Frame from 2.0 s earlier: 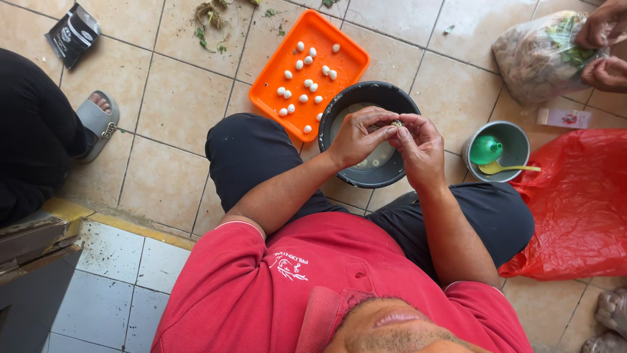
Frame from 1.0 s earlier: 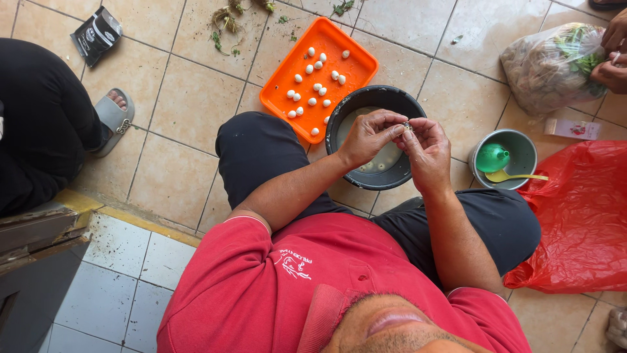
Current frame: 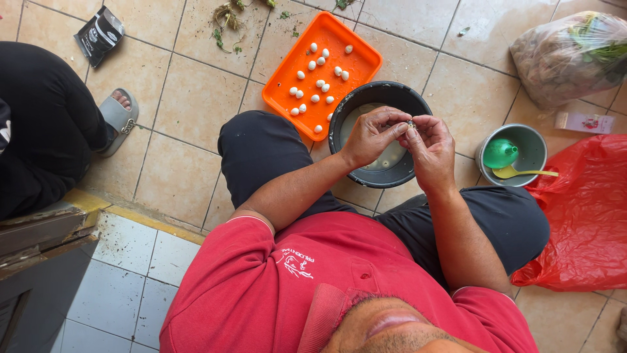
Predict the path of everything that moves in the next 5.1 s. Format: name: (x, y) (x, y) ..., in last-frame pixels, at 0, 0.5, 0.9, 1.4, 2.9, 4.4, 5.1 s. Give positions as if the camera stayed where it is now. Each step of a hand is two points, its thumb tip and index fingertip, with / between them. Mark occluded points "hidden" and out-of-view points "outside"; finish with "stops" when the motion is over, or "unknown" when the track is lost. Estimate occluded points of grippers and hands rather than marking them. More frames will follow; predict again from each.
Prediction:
left hand: (405, 127)/(409, 120) (404, 126)/(409, 119) (404, 129)/(408, 119) (402, 131)/(409, 116) (404, 122)/(412, 108) (398, 126)/(405, 118) (400, 127)/(407, 126)

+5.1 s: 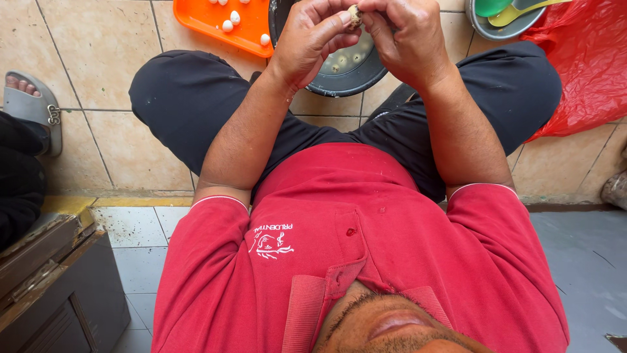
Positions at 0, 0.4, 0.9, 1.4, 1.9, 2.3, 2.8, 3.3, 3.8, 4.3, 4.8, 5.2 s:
quail egg: (354, 17) (361, 14) (358, 11) (349, 17) (342, 13) (337, 2) (340, 7) (337, 8) (338, 8) (359, 21) outside outside
left hand: (349, 15)/(360, 9) (353, 16)/(364, 3) (348, 16)/outside (341, 22)/(346, 5) (334, 17)/outside (331, 12)/outside (340, 17)/outside (336, 20)/(342, 9) (335, 22)/(342, 11) (358, 33)/(364, 18) (332, 2)/outside (329, 1)/outside
right hand: (365, 13)/(363, 9) (376, 6)/(373, 6) (370, 14)/(371, 12) (363, 11)/(367, 6) (365, 6)/(361, 1) (347, 2)/outside (343, 5)/outside (342, 9)/(342, 4) (344, 8)/(346, 7) (368, 18)/(370, 17) (360, 26)/(362, 24) (352, 16)/(356, 7)

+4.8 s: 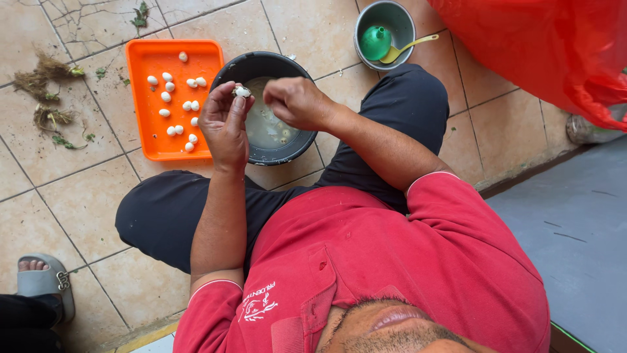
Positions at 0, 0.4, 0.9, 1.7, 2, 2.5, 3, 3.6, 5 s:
quail egg: (242, 92) (244, 93) (254, 96) (261, 102) (261, 102) (260, 101) (233, 89) (263, 99) (251, 91)
left hand: (242, 98)/(235, 85) (241, 98)/(238, 84) (257, 102)/(251, 88) (266, 107)/(259, 94) (263, 106)/(259, 93) (254, 103)/(256, 88) (224, 93)/(223, 78) (256, 99)/(259, 89) (240, 95)/(244, 85)
right hand: (272, 104)/(273, 102) (260, 100)/(260, 93) (264, 96)/(259, 95) (266, 96)/(266, 93) (269, 97)/(268, 93) (272, 91)/(270, 89) (265, 116)/(265, 112) (263, 95)/(261, 90) (272, 82)/(266, 82)

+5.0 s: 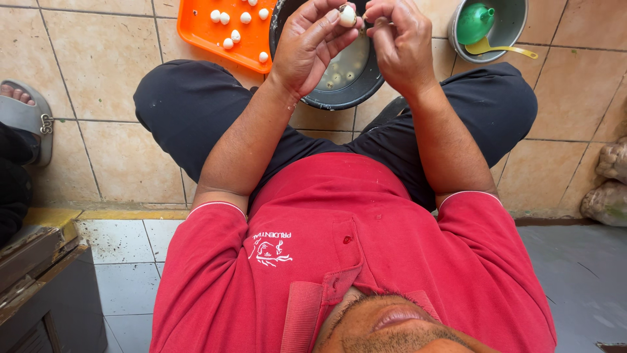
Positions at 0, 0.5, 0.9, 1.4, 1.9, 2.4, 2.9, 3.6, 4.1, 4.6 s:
quail egg: (347, 17) (355, 26) (356, 24) (339, 14) (351, 22) (360, 30) (357, 25) (347, 27) (347, 29) (349, 34)
left hand: (332, 15)/(342, 6) (350, 38)/(352, 16) (343, 27)/(353, 11) (335, 20)/(339, 0) (342, 26)/(345, 13) (358, 45)/(353, 27) (343, 25)/(355, 10) (346, 25)/(350, 12) (347, 29)/(350, 16) (356, 36)/(355, 23)
right hand: (377, 18)/(371, 16) (365, 21)/(362, 16) (372, 19)/(374, 13) (377, 22)/(371, 24) (353, 31)/(357, 17) (370, 22)/(370, 14) (374, 20)/(375, 15) (370, 23)/(363, 25) (354, 35)/(359, 17) (358, 29)/(361, 21)

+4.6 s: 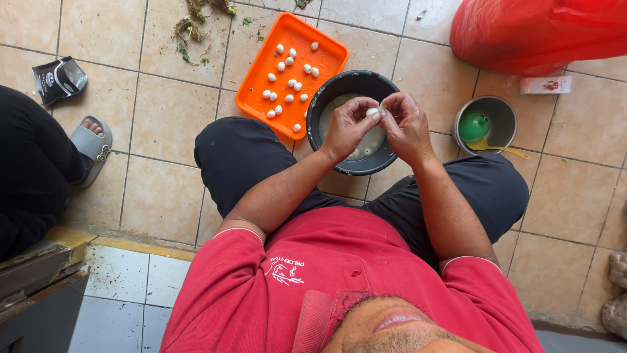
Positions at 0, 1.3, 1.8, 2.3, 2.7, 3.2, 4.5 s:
quail egg: (373, 113) (371, 109) (359, 97) hidden hidden hidden hidden
left hand: (378, 115)/(378, 106) (373, 109)/(377, 101) (354, 95)/(359, 91) (285, 77)/(285, 80) (288, 76)/(282, 80) (344, 130)/(348, 118) (356, 117)/(348, 107)
right hand: (381, 110)/(384, 104) (382, 107)/(382, 104) (404, 94)/(400, 94) (370, 123)/(368, 117) (361, 117)/(363, 104) (366, 124)/(367, 122) (333, 149)/(331, 147)

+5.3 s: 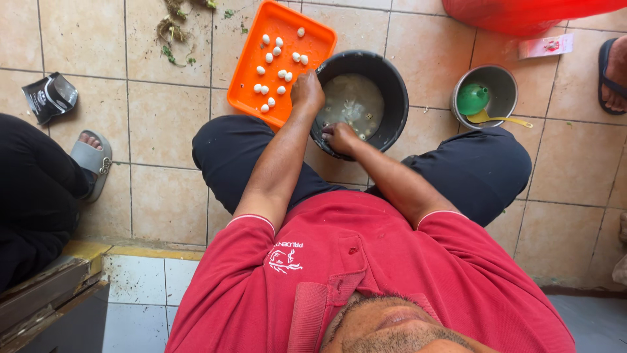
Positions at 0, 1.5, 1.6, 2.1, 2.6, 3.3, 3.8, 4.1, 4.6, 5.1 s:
quail egg: (326, 135) (321, 120) (331, 107) (332, 115) (320, 125) (320, 121) (319, 123) (320, 122) (372, 84) (372, 83)
left hand: (314, 85)/(312, 77) (317, 84)/(318, 79) (317, 85)/(317, 82) (315, 87)/(315, 83) (315, 85)/(314, 82) (313, 87)/(312, 82) (311, 87)/(312, 83) (309, 88)/(310, 83) (367, 81)/(370, 72) (369, 90)/(370, 78)
right hand: (324, 125)/(326, 118) (323, 106)/(322, 99) (328, 106)/(327, 100) (326, 113)/(327, 107) (318, 120)/(317, 113) (317, 119)/(314, 117) (316, 117)/(316, 113) (315, 122)/(316, 117) (375, 85)/(374, 81) (380, 84)/(381, 83)

